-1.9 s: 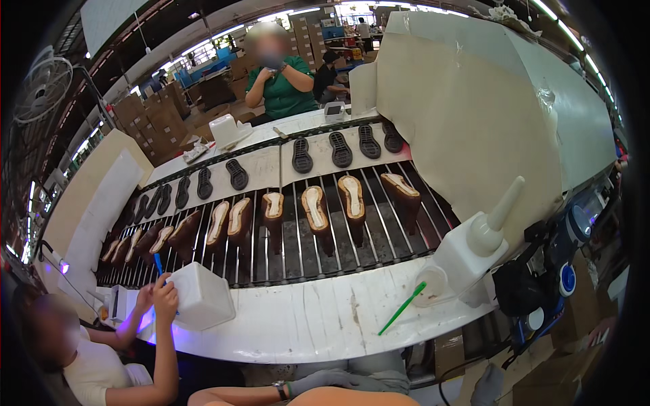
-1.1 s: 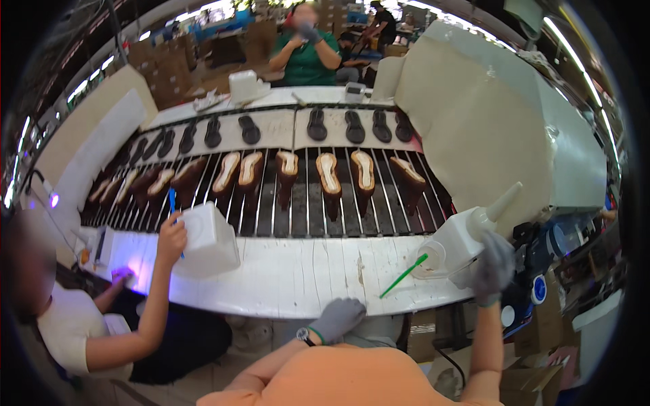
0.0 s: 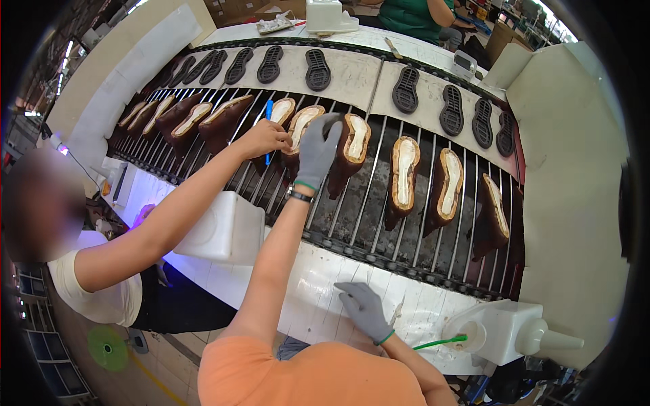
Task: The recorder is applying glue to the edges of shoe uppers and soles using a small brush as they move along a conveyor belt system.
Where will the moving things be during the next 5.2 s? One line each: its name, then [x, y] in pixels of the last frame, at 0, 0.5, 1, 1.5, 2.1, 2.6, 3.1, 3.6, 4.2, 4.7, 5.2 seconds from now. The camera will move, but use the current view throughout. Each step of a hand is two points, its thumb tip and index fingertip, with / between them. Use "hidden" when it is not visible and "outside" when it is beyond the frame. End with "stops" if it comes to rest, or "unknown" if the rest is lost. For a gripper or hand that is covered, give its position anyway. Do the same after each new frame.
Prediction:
green brush: [441, 342] [441, 342] [441, 342] [441, 342] [441, 342] [440, 338] [491, 343] [473, 344] [470, 353] [415, 375] [412, 361]
brown leather boot upper: [277, 118] [277, 118] [268, 120] [247, 113] [331, 269] [376, 289] [374, 304] [353, 310] [368, 335] [378, 331] [385, 340]
left hand: [338, 126]/[334, 117] [370, 151]/[370, 139] [261, 148]/[253, 125] [253, 113]/[245, 100] [325, 281]/[319, 261] [400, 330]/[408, 305] [392, 289]/[379, 274] [376, 321]/[369, 293] [387, 339]/[385, 310] [381, 333]/[374, 309] [388, 343]/[382, 330]
right hand: [342, 298]/[338, 288] [332, 307]/[328, 296] [332, 307]/[328, 296] [333, 303]/[329, 293] [422, 351]/[432, 342] [438, 337]/[440, 326] [481, 356]/[484, 348] [471, 350]/[475, 351] [470, 359]/[465, 353] [415, 381]/[421, 369] [412, 369]/[417, 358]

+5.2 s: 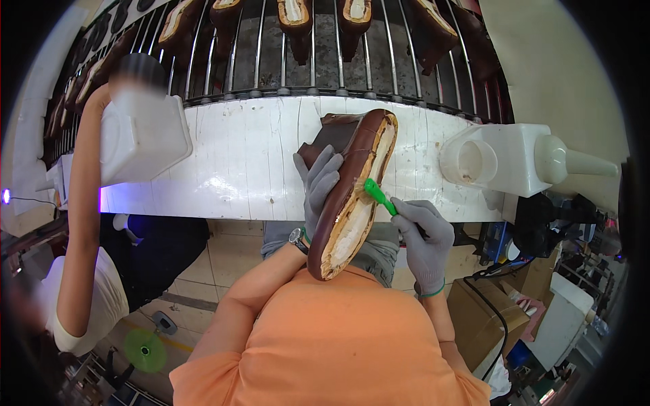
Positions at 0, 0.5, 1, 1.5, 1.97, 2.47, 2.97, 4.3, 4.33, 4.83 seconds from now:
green brush: [387, 204] [414, 137] [415, 136] [390, 215] [399, 189] [368, 237] [396, 242] [475, 181] [475, 187] [451, 223]
brown leather boot upper: [348, 191] [356, 188] [354, 190] [357, 193] [355, 190] [351, 177] [365, 190] [316, 151] [317, 154] [389, 181]
left hand: [354, 194]/[334, 174] [361, 196]/[345, 182] [362, 194]/[347, 180] [364, 187]/[352, 168] [371, 186]/[355, 152] [367, 193]/[357, 150] [375, 225]/[383, 153] [298, 123]/[332, 118] [302, 129]/[333, 122] [389, 143]/[389, 126]
right hand: [394, 219]/[395, 201] [420, 159]/[420, 148] [422, 156]/[420, 145] [402, 229]/[399, 212] [410, 210]/[409, 190] [396, 237]/[387, 226] [417, 245]/[415, 230] [474, 195]/[472, 186] [476, 197]/[470, 189] [461, 230]/[460, 210]

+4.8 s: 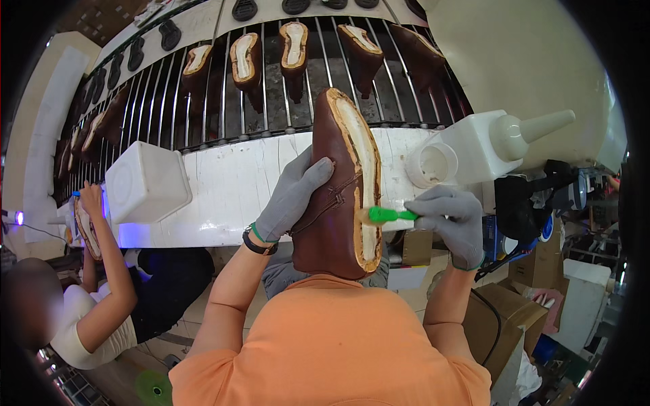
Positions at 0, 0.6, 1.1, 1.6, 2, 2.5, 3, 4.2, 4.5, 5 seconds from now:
green brush: [399, 215] [389, 145] [386, 107] [383, 109] [375, 175] [369, 171] [368, 189] [362, 201] [367, 207] [359, 199]
brown leather boot upper: [340, 191] [339, 191] [333, 188] [331, 202] [326, 195] [319, 187] [323, 195] [330, 234] [331, 237] [321, 211]
left hand: [327, 158]/[337, 147] [343, 190]/[329, 144] [336, 201]/[325, 145] [327, 192]/[331, 157] [317, 174]/[324, 154] [304, 155]/[315, 145] [310, 159]/[322, 152] [376, 252]/[374, 220] [372, 262]/[372, 228] [315, 157]/[340, 168]
right hand: [418, 222]/[410, 203] [405, 166]/[401, 143] [407, 126]/[400, 107] [406, 134]/[396, 115] [400, 181]/[387, 165] [390, 188]/[381, 173] [391, 198]/[382, 183] [378, 196]/[357, 184] [380, 201]/[359, 188] [375, 203]/[362, 188]

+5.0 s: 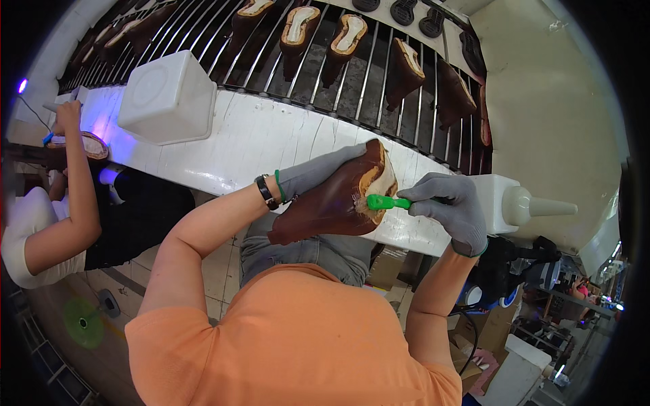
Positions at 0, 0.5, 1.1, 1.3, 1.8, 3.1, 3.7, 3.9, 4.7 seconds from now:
green brush: [396, 203] [415, 151] [400, 176] [399, 175] [398, 183] [400, 190] [390, 171] [387, 176] [447, 218]
brown leather boot upper: [340, 201] [327, 165] [303, 158] [296, 146] [268, 85] [197, 23] stops
brown leather boot upper: [250, 18] [250, 18] [250, 18] [250, 18] [250, 18] [244, 18] [279, 4] [331, 104] [353, 135]
left hand: [363, 149]/[376, 169] [338, 128]/[335, 127] [291, 208]/[294, 162] [282, 188]/[275, 140] [259, 108]/[242, 96] [243, 37]/[218, 38] [260, 29]/[245, 17] [300, 142]/[294, 113] [357, 133]/[343, 110]
right hand: [409, 213]/[403, 195] [423, 171]/[420, 165] [398, 183]/[392, 173] [399, 182]/[391, 170] [397, 189]/[389, 182] [396, 189]/[388, 188] [390, 180]/[382, 177] [388, 184]/[377, 174] [444, 231]/[450, 231]

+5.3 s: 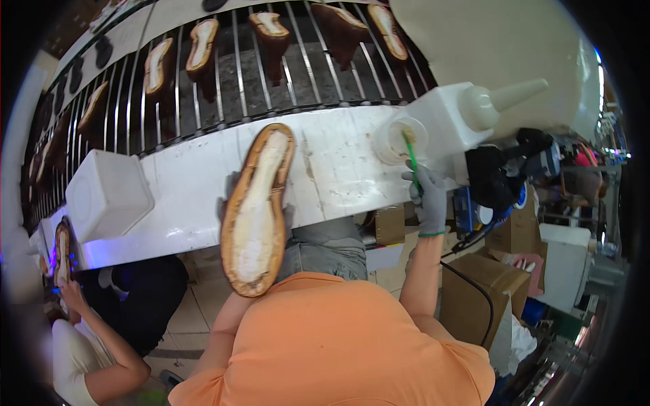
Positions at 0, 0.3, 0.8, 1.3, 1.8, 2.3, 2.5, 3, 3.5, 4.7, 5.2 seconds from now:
green brush: [413, 162] [391, 152] [332, 206] [332, 139] [337, 153] [336, 186] [334, 209] [325, 193] [316, 234] [341, 124] [340, 86]
brown leather boot upper: [257, 209] [293, 203] [302, 204] [307, 199] [304, 203] [300, 205] [300, 205] [294, 202] [290, 189] [308, 165] [309, 152]
left hand: [283, 208]/[257, 178] [302, 200]/[275, 179] [305, 199]/[283, 192] [308, 201]/[294, 194] [309, 204]/[286, 195] [309, 200]/[277, 194] [307, 201]/[281, 191] [306, 199]/[276, 179] [308, 190]/[276, 147] [297, 206]/[313, 167] [292, 192]/[314, 156]
right hand: [419, 165]/[409, 165] [392, 174]/[381, 162] [347, 218]/[340, 199] [346, 153]/[344, 143] [353, 159]/[349, 159] [352, 198]/[345, 186] [349, 219]/[340, 202] [344, 211]/[337, 191] [338, 235]/[328, 216] [368, 135]/[367, 116] [369, 103]/[364, 83]

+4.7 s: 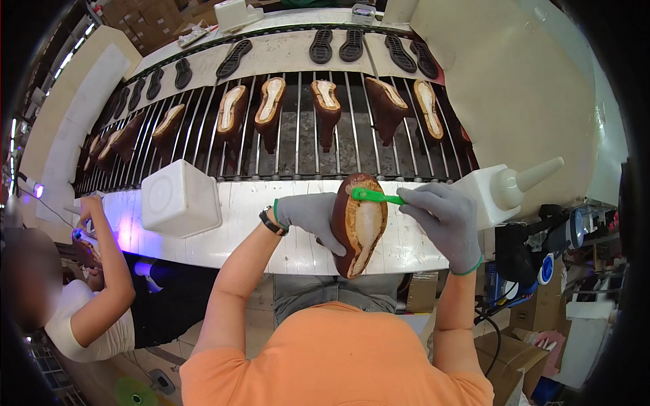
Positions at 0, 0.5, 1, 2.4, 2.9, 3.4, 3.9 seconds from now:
green brush: [386, 198] [390, 169] [378, 222] [397, 219] [378, 220] [388, 171] [389, 184]
brown leather boot upper: [357, 224] [360, 213] [359, 217] [332, 224] [338, 220] [351, 219] [342, 223]
left hand: [343, 254]/[361, 226] [341, 242]/[363, 218] [335, 245]/[356, 215] [305, 194]/[323, 191] [327, 198]/[330, 182] [359, 232]/[337, 177] [346, 226]/[335, 181]
right hand: [404, 209]/[405, 194] [408, 184]/[407, 168] [408, 220]/[402, 208] [411, 231]/[405, 214] [391, 231]/[389, 213] [403, 189]/[400, 171] [406, 194]/[397, 178]

